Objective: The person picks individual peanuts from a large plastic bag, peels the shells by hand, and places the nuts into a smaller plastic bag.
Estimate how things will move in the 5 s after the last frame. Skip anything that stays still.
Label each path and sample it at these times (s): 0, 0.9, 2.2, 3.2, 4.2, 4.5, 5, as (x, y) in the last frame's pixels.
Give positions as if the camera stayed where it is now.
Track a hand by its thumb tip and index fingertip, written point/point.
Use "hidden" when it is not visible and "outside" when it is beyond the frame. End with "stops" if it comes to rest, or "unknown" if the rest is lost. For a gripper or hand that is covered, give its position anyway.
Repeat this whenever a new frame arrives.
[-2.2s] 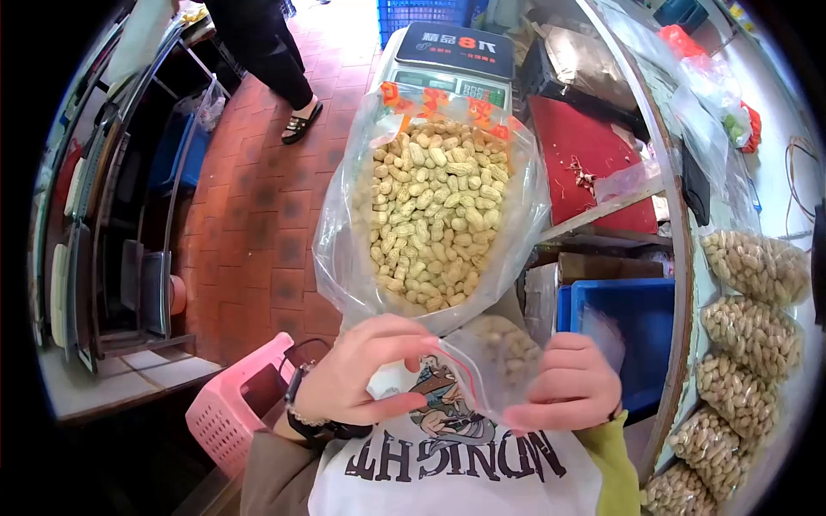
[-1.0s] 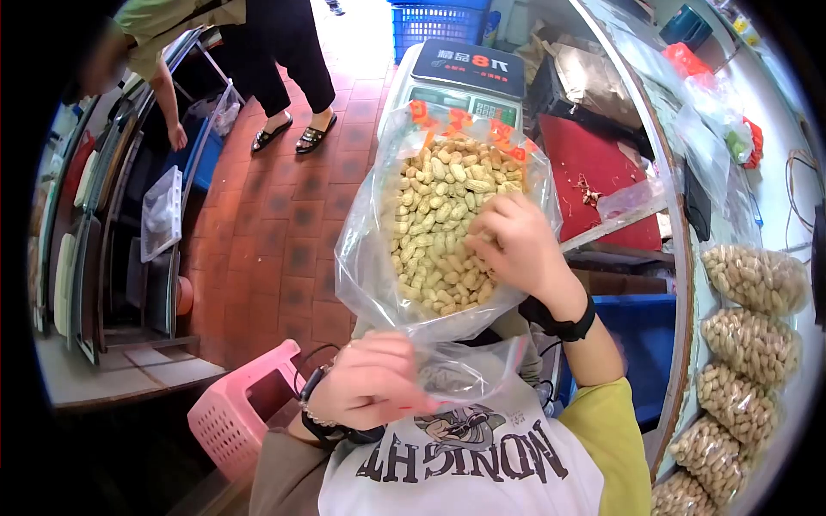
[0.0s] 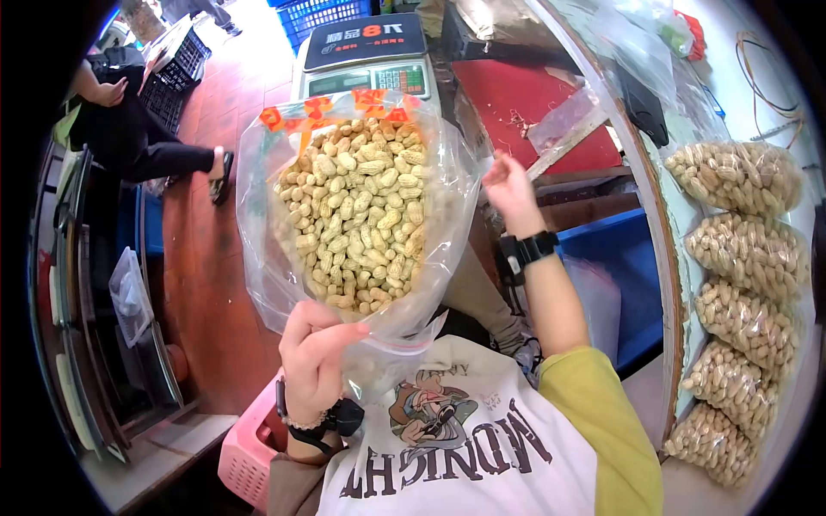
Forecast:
small clear zip bag with red seal: (387, 361) (369, 370) (354, 368) (335, 362) (316, 373) (336, 370) (337, 360)
left hand: (339, 332)/(351, 320) (305, 359)/(279, 359) (297, 360)/(277, 370) (306, 425)/(330, 376) (258, 340)/(268, 342) (260, 357)/(287, 325) (262, 349)/(304, 304)
right hand: (501, 150)/(497, 148) (473, 290)/(468, 272) (429, 379)/(427, 355) (377, 339)/(381, 329) (406, 392)/(391, 383) (348, 196)/(335, 135) (360, 214)/(333, 186)

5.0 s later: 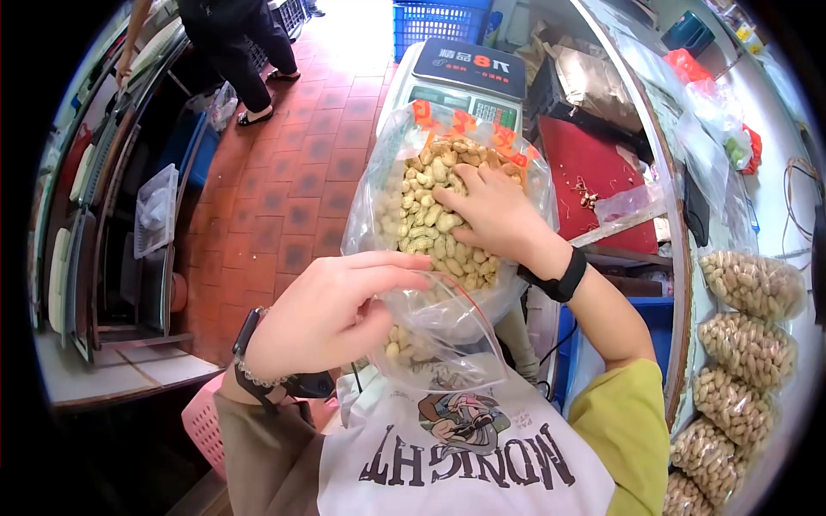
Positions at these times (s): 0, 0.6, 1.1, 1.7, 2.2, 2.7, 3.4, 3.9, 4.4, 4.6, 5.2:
small clear zip bag with red seal: (436, 338) (422, 327) (405, 333) (407, 338) (406, 338) (419, 339) (413, 339) (438, 345) (447, 331) stops
handful of peanuts: hidden (462, 189) (438, 279) (437, 286) (434, 297) (436, 295) hidden hidden hidden hidden hidden
peanut with a long stem: hidden hidden hidden hidden hidden hidden (399, 340) (439, 315) (468, 269) (465, 268) (459, 275)
thin peanut stem: hidden hidden hidden hidden hidden hidden (375, 342) (388, 315) (492, 274) (489, 269) (486, 280)
left hand: (361, 307)/(421, 280) (377, 293)/(434, 254) (382, 293)/(420, 247) (387, 284)/(399, 265) (401, 279)/(400, 270) (410, 279)/(409, 273) (370, 343)/(348, 334) (408, 304)/(403, 311) (448, 266)/(443, 248) (453, 279)/(450, 270) (457, 284)/(454, 276)
right hand: (457, 224)/(444, 191) (449, 158)/(452, 156) (415, 282)/(406, 269) (415, 280)/(412, 274) (417, 292)/(410, 287) (420, 288)/(408, 279) (434, 349)/(394, 309) (461, 337)/(457, 293) (462, 277)/(462, 252) (461, 275)/(457, 252) (481, 268)/(477, 262)

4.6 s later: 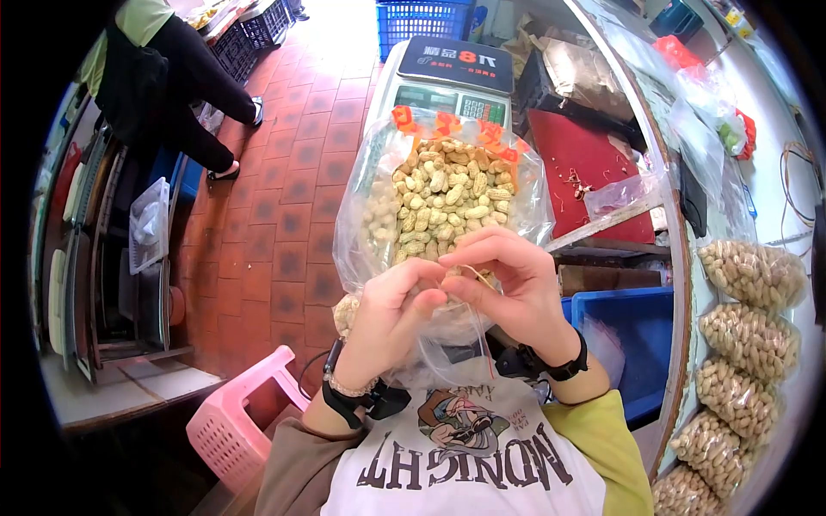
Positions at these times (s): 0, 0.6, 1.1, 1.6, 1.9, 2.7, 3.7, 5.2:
small clear zip bag with red seal: (439, 343) (443, 345) (439, 348) (451, 329) (437, 324) (408, 313) (436, 302) (431, 323)
thin peanut stem: (479, 276) (476, 287) (477, 260) (595, 214) (552, 210) hidden hidden hidden
left hand: (442, 287)/(439, 277) (448, 291)/(444, 283) (439, 280)/(447, 291) (403, 308)/(414, 305) (391, 322)/(391, 322) (398, 337)/(403, 333) (390, 330)/(394, 326) (411, 305)/(409, 305)
right hand: (449, 283)/(444, 260) (471, 274)/(466, 269) (459, 267)/(459, 267) (604, 210)/(596, 214) (550, 204)/(550, 203) (463, 358)/(462, 335) (426, 228)/(432, 160) (441, 239)/(434, 272)

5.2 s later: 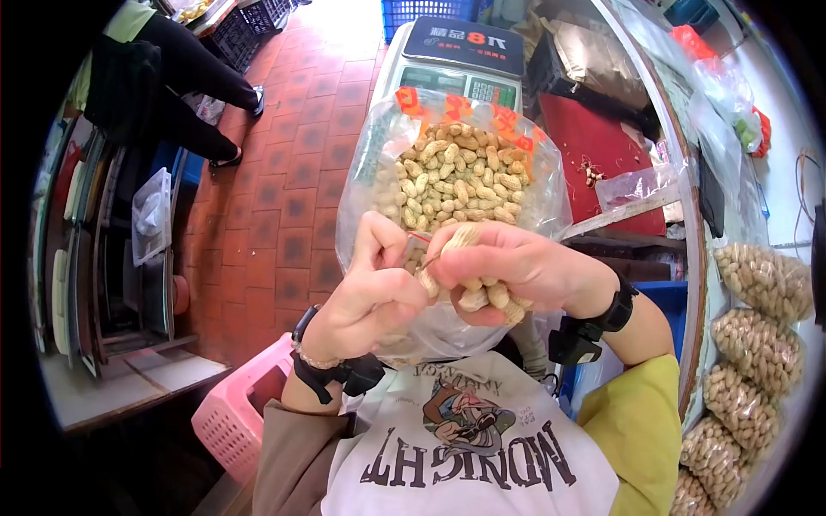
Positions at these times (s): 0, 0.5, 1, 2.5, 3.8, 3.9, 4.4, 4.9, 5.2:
small clear zip bag with red seal: (436, 330) (429, 334) (430, 329) (437, 334) (471, 313) (479, 310) (465, 313) (466, 340) (464, 362)
handful of peanuts: (475, 277) (466, 285) (462, 277) (453, 333) (478, 327) (484, 326) (469, 325) hidden hidden
left hand: (415, 311)/(413, 309) (421, 286)/(417, 256) (419, 261)/(413, 254) (406, 286)/(406, 280) (430, 299)/(432, 255) (431, 305)/(432, 277) (434, 339)/(411, 320) (425, 398)/(410, 381) (408, 420)/(405, 397)
right hand: (449, 242)/(441, 277) (436, 282)/(430, 291) (433, 287)/(420, 280) (429, 314)/(427, 295) (595, 191)/(591, 194) (577, 200)/(574, 204) (587, 168)/(584, 161) (473, 244)/(471, 169) (467, 256)/(453, 191)

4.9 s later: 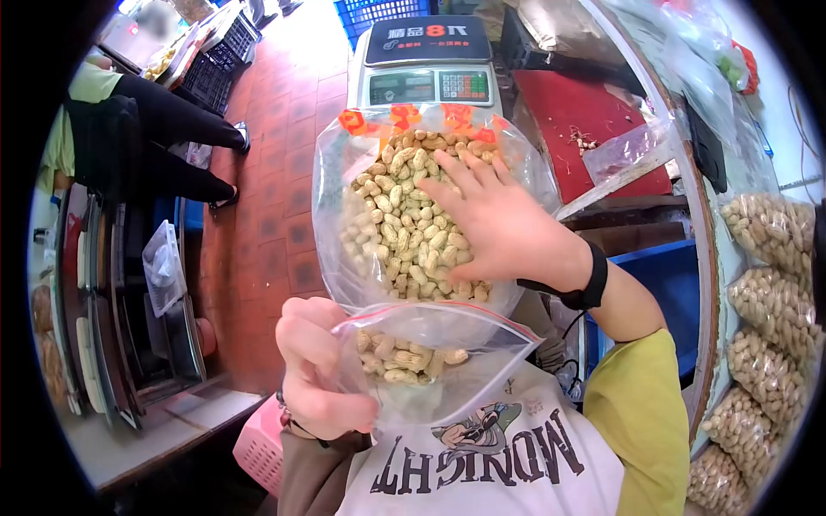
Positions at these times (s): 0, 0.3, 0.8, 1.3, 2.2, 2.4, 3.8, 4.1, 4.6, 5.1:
small clear zip bag with red seal: (432, 364) (441, 382) (436, 363) (429, 353) (400, 362) (413, 374) (417, 352) (419, 354) (427, 355) (418, 355)
handful of peanuts: hidden hidden hidden (437, 179) (418, 329) (422, 348) hidden hidden hidden hidden
left hand: (396, 425)/(381, 409) (392, 441)/(388, 421) (405, 385)/(400, 369) (393, 374)/(390, 358) (365, 339)/(372, 335) (384, 371)/(384, 367) (367, 372)/(370, 356) (370, 375)/(373, 358) (385, 370)/(386, 355) (366, 372)/(370, 358)
right hand: (452, 251)/(432, 177) (451, 263)/(423, 201) (433, 243)/(409, 214) (417, 143)/(405, 150) (393, 311)/(367, 314) (398, 360)/(366, 339) (453, 274)/(418, 233) (441, 272)/(421, 244) (417, 256)/(398, 231) (404, 179)/(390, 203)

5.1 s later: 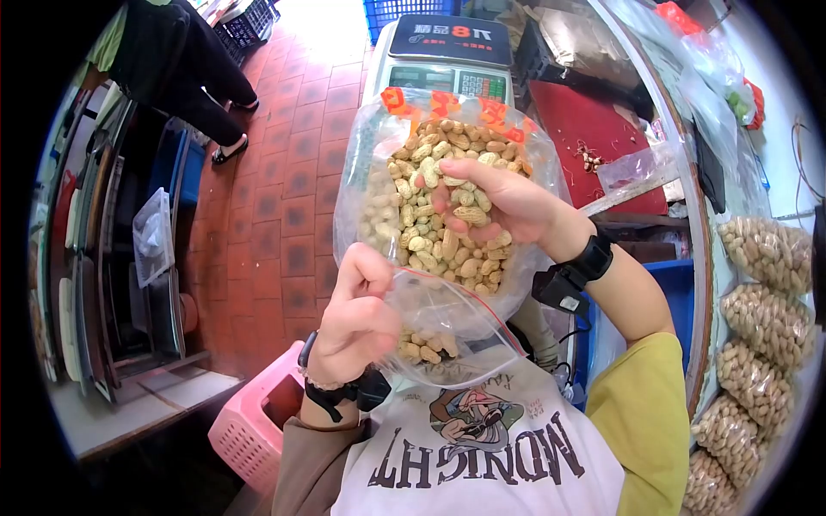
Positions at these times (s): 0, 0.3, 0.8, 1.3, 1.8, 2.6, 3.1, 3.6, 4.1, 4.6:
small clear zip bag with red seal: (449, 330) (440, 327) (430, 340) (431, 351) (422, 339) (461, 337) (466, 332) (436, 320) (435, 332) (439, 337)
handful of peanuts: (458, 200) (472, 222) (445, 315) (414, 344) hidden hidden hidden hidden hidden hidden
handful of peanuts: hidden hidden hidden hidden hidden hidden hidden (463, 216) (476, 269) hidden
single peanut: hidden hidden hidden hidden hidden hidden hidden hidden (427, 267) (440, 281)
left hand: (396, 344)/(395, 332) (396, 319)/(393, 312) (379, 340)/(388, 331) (410, 403)/(407, 380) (358, 428)/(367, 381) (423, 394)/(416, 376) (422, 378)/(416, 366) (362, 268)/(377, 254) (419, 255)/(430, 273) (433, 272)/(426, 299)
right hand: (443, 159)/(421, 182) (454, 167)/(409, 210) (413, 312)/(422, 331) (406, 368)/(380, 338) (512, 352)/(498, 342) (438, 225)/(446, 212) (433, 221)/(443, 211) (444, 217)/(451, 212) (449, 256)/(451, 254) (460, 260)/(466, 260)

